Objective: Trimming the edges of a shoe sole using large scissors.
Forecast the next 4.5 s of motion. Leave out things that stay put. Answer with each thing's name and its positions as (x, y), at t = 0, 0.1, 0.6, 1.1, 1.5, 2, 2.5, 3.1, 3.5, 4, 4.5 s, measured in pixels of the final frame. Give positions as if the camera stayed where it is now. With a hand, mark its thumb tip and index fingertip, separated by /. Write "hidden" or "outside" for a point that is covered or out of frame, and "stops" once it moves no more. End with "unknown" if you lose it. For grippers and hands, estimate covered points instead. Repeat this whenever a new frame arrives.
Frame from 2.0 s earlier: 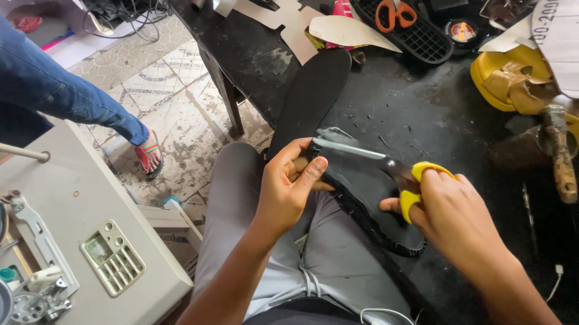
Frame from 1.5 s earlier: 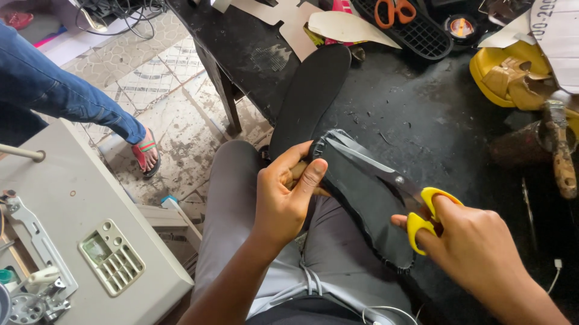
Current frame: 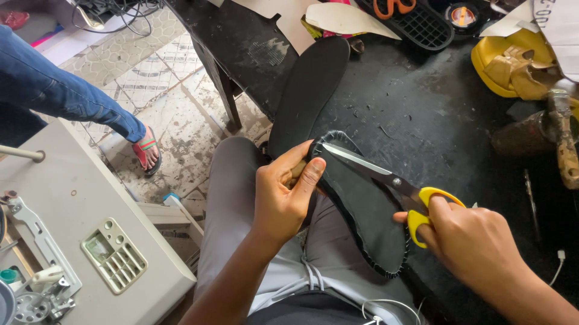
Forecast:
large yellow-handled scissors: (397, 182) (399, 183) (400, 179) (400, 183) (402, 182) (408, 179) (409, 181) (422, 142) (410, 108) (405, 124) (404, 123)
black sole with folded leather edge: (364, 204) (365, 205) (365, 208) (368, 210) (365, 210) (364, 210) (363, 211) (362, 208) (367, 196) (356, 188) (356, 189)
left hand: (322, 160)/(326, 141) (321, 163)/(327, 145) (327, 165)/(331, 146) (326, 167)/(327, 147) (325, 166)/(328, 145) (324, 165)/(325, 147) (328, 167)/(320, 145) (328, 160)/(326, 144) (328, 143)/(333, 137) (325, 123)/(319, 143) (325, 133)/(324, 143)
right hand: (412, 227)/(436, 216) (417, 224)/(436, 213) (420, 219)/(439, 208) (426, 227)/(446, 216) (431, 220)/(450, 212) (439, 224)/(458, 210) (445, 229)/(475, 224) (430, 192)/(446, 191) (374, 155)/(369, 159) (367, 159)/(365, 169) (367, 159)/(367, 170)

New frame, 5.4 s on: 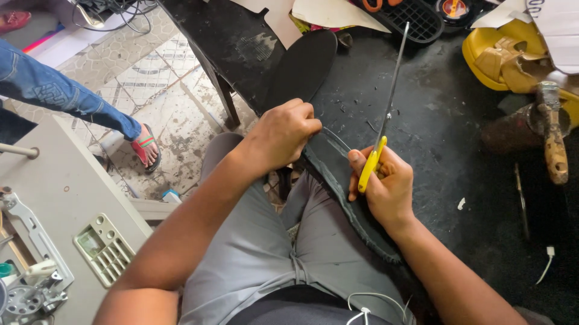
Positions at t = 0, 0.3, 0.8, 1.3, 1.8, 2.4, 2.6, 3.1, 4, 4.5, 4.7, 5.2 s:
large yellow-handled scissors: (386, 117) (386, 117) (389, 116) (366, 121) (367, 114) (386, 151) (353, 169) (346, 182) (346, 191) (355, 187) (373, 192) (354, 195)
black sole with folded leather edge: (346, 188) (346, 188) (349, 191) (344, 194) (346, 196) (312, 199) (308, 202) (310, 202) (305, 204) (314, 207) stops
left hand: (308, 133)/(312, 134) (305, 140)/(308, 137) (294, 158)/(293, 156) (288, 177)/(286, 168) (308, 169)/(307, 164) (257, 132)/(315, 112) (277, 127)/(323, 117) (274, 135)/(320, 130) (270, 135)/(316, 119) (294, 148)/(333, 127) (282, 142)/(326, 122) (281, 141)/(328, 122)
right hand: (353, 154)/(355, 165) (353, 153)/(355, 165) (354, 154)/(354, 165) (343, 163)/(344, 163) (352, 155)/(357, 154) (348, 222)/(371, 161) (346, 221)/(366, 192) (341, 234)/(360, 214) (345, 245)/(360, 223) (352, 245)/(358, 239) (362, 238)/(373, 231) (349, 245)/(365, 230)

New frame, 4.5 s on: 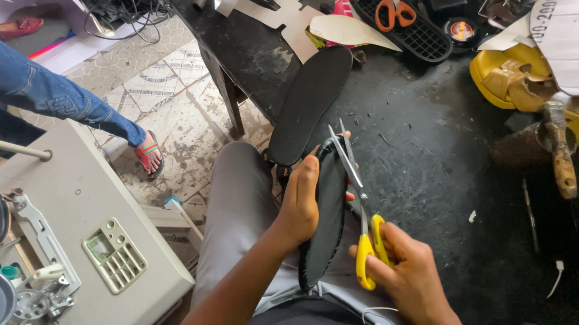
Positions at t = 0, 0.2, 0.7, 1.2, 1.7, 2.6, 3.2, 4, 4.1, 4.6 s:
large yellow-handled scissors: (363, 196) (381, 201) (362, 204) (362, 205) (365, 204) (363, 195) (368, 188) (369, 191) (368, 192) (363, 196)
black sole with folded leather edge: (327, 213) (324, 213) (324, 214) (326, 219) (324, 217) (321, 213) (320, 211) (316, 208) stops
left hand: (309, 156)/(345, 137) (298, 150)/(338, 133) (297, 149)/(341, 133) (296, 150)/(339, 136) (291, 150)/(332, 134) (287, 148)/(327, 131) (285, 150)/(327, 128) (283, 149)/(321, 125) stops
right hand: (360, 253)/(366, 247) (371, 246)/(381, 238) (357, 252)/(373, 237) (357, 255)/(379, 243) (366, 255)/(391, 243) (372, 246)/(392, 236) (378, 234)/(391, 219) (376, 241)/(385, 215) (379, 242)/(387, 220) (370, 244)/(376, 232)

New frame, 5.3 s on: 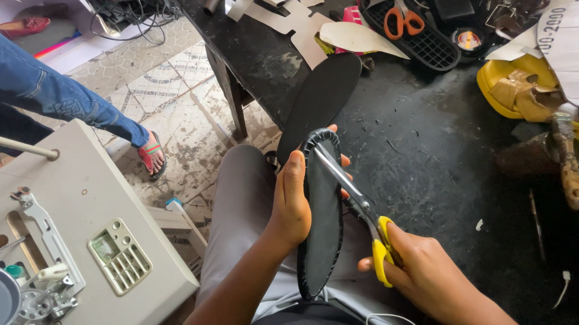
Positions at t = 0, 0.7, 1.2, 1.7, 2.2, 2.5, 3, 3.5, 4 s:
large yellow-handled scissors: (365, 205) (378, 202) (377, 200) (378, 196) (379, 205) (379, 200) (381, 200) (384, 206) (383, 207)
black sole with folded leather edge: (324, 215) (322, 212) (329, 218) (330, 221) (336, 220) stops
left hand: (291, 152)/(331, 130) (299, 157)/(331, 132) (297, 155)/(339, 138) (300, 156)/(339, 137) (310, 161)/(348, 142) (309, 156)/(346, 142) (315, 162)/(347, 142) (321, 165)/(348, 141) (321, 165)/(344, 142)
right hand: (373, 257)/(373, 239) (390, 252)/(407, 241) (389, 250)/(401, 233) (388, 239)/(398, 225) (380, 251)/(400, 242) (389, 245)/(403, 240) (386, 240)/(398, 231) (392, 241)/(409, 246) (389, 248)/(405, 243)

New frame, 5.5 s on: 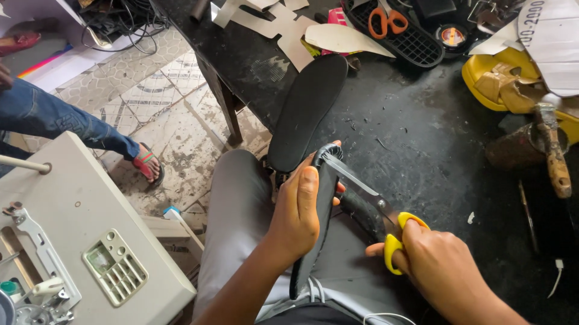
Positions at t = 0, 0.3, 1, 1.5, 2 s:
right hand: (389, 244)/(407, 237) (388, 242)/(406, 237) (387, 240)/(401, 230) (383, 241)/(394, 235) (389, 239)/(401, 231)

